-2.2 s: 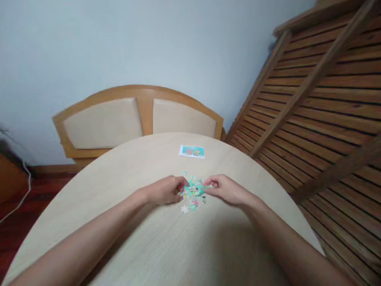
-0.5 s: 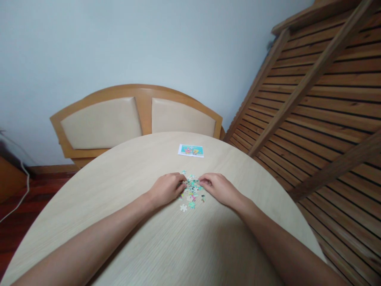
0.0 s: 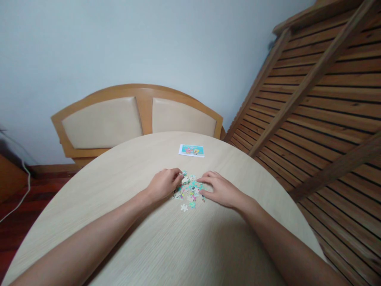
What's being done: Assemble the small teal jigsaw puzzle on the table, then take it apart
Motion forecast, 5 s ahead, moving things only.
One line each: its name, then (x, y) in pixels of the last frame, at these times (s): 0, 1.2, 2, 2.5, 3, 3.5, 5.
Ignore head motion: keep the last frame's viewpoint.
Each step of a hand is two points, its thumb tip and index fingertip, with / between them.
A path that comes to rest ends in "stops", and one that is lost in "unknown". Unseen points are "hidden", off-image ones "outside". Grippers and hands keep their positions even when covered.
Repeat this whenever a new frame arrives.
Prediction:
left hand: (183, 176)/(182, 180) (183, 177)/(182, 182) (174, 181)/(181, 177) (179, 200)/(181, 195) (176, 198)/(183, 195) (175, 196)/(179, 194) (179, 195)/(182, 188)
right hand: (200, 190)/(196, 181) (199, 182)/(196, 181) (200, 184)/(199, 185) (200, 197)/(198, 192) (199, 198)/(197, 192) (190, 198)/(187, 192) (188, 201)/(184, 184)

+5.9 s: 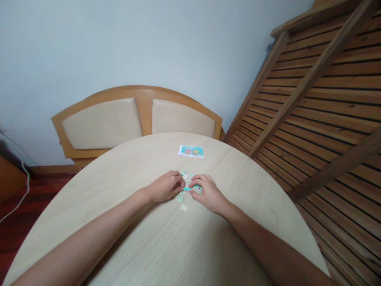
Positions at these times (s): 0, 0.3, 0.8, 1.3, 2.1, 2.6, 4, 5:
left hand: (183, 188)/(183, 189) (183, 189)/(184, 189) (176, 186)/(177, 187) (170, 199)/(170, 192) (178, 185)/(173, 190) (182, 194)/(182, 188) (185, 189)/(183, 190) (187, 186)/(185, 187)
right hand: (191, 191)/(189, 188) (191, 193)/(189, 189) (194, 188)/(191, 187) (190, 194)/(186, 186) (186, 200)/(178, 190) (189, 196)/(185, 190) (190, 189)/(188, 186) (192, 186)/(191, 185)

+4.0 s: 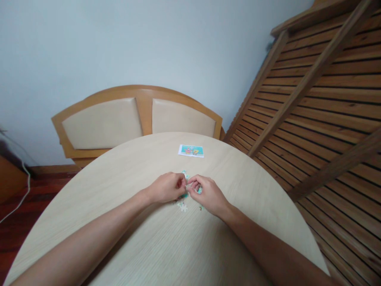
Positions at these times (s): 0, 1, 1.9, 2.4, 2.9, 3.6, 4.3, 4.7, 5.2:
pile of teal jigsaw puzzle pieces: (186, 191) (187, 191) (185, 192) (185, 190) (183, 190) (184, 189) (190, 189) (184, 193) (151, 173)
left hand: (184, 189)/(183, 190) (186, 186)/(185, 186) (178, 200)/(183, 183) (183, 182)/(183, 182) (182, 179)/(182, 176) (178, 187)/(177, 186) (187, 195)/(188, 174) (182, 173)/(184, 173) (145, 151)/(153, 158)
right hand: (190, 189)/(187, 186) (191, 186)/(190, 185) (189, 209)/(188, 180) (196, 180)/(190, 177) (186, 211)/(184, 179) (194, 183)/(190, 183) (199, 207)/(194, 175) (180, 220)/(183, 177) (146, 180)/(152, 171)

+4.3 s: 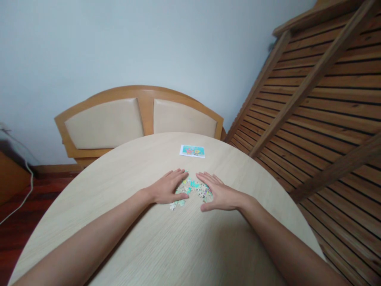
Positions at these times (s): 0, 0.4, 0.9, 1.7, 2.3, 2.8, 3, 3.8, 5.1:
pile of teal jigsaw puzzle pieces: (192, 189) (186, 193) (152, 173) (157, 168) (158, 166) (152, 168) (151, 168) (150, 169) (156, 168)
left hand: (188, 195)/(189, 175) (183, 173)/(185, 173) (147, 151)/(155, 158) (161, 167)/(161, 166) (160, 162)/(160, 159) (163, 166)/(162, 167) (162, 168)/(156, 164) (184, 185)/(183, 173) (165, 167)/(162, 160)
right hand: (200, 207)/(195, 175) (181, 219)/(184, 177) (147, 180)/(153, 171) (187, 165)/(184, 164) (196, 169)/(193, 168) (194, 170)/(191, 171) (194, 171)/(191, 171) (189, 183)/(189, 170) (190, 182)/(189, 171)

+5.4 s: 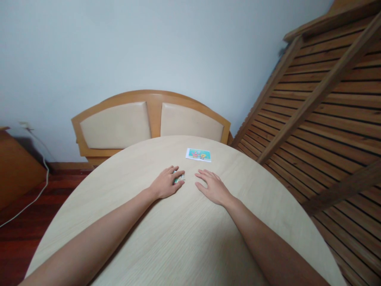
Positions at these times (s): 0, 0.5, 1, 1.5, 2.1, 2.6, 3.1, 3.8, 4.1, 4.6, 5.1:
pile of teal jigsaw puzzle pieces: (177, 179) (186, 189) (189, 189) stops
left hand: (183, 181)/(184, 172) (183, 183)/(187, 172) (188, 184)/(192, 176) (189, 188)/(193, 183) (189, 189)/(193, 184) (190, 189)/(194, 186) (191, 190)/(194, 189) (193, 192)/(195, 194) (193, 189)/(193, 190) (189, 178)/(189, 178) (186, 181)/(187, 181)
right hand: (197, 183)/(195, 175) (196, 190)/(192, 185) (200, 187)/(197, 184) (200, 182)/(197, 179) (206, 182)/(201, 178) (202, 184)/(200, 182) (205, 180)/(202, 178) (202, 180)/(202, 184) (203, 181)/(203, 182) (200, 179)/(198, 180) (200, 178)/(198, 179)

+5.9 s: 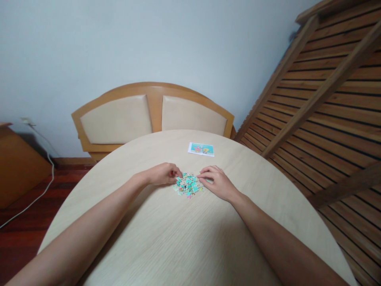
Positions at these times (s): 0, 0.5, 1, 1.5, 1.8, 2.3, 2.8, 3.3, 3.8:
left hand: (176, 181)/(182, 180) (178, 177)/(178, 178) (176, 170)/(179, 172) (178, 174)/(180, 176) (187, 175)/(191, 171) (192, 178)/(194, 178) (193, 174)/(195, 176) (186, 168)/(188, 169) (181, 168)/(182, 170)
right hand: (200, 179)/(196, 178) (200, 180)/(200, 180) (203, 174)/(204, 176) (202, 177)/(203, 179) (204, 177)/(202, 178) (201, 179)/(199, 177) (197, 178)/(195, 178) (207, 170)/(206, 174) (207, 172)/(205, 173)

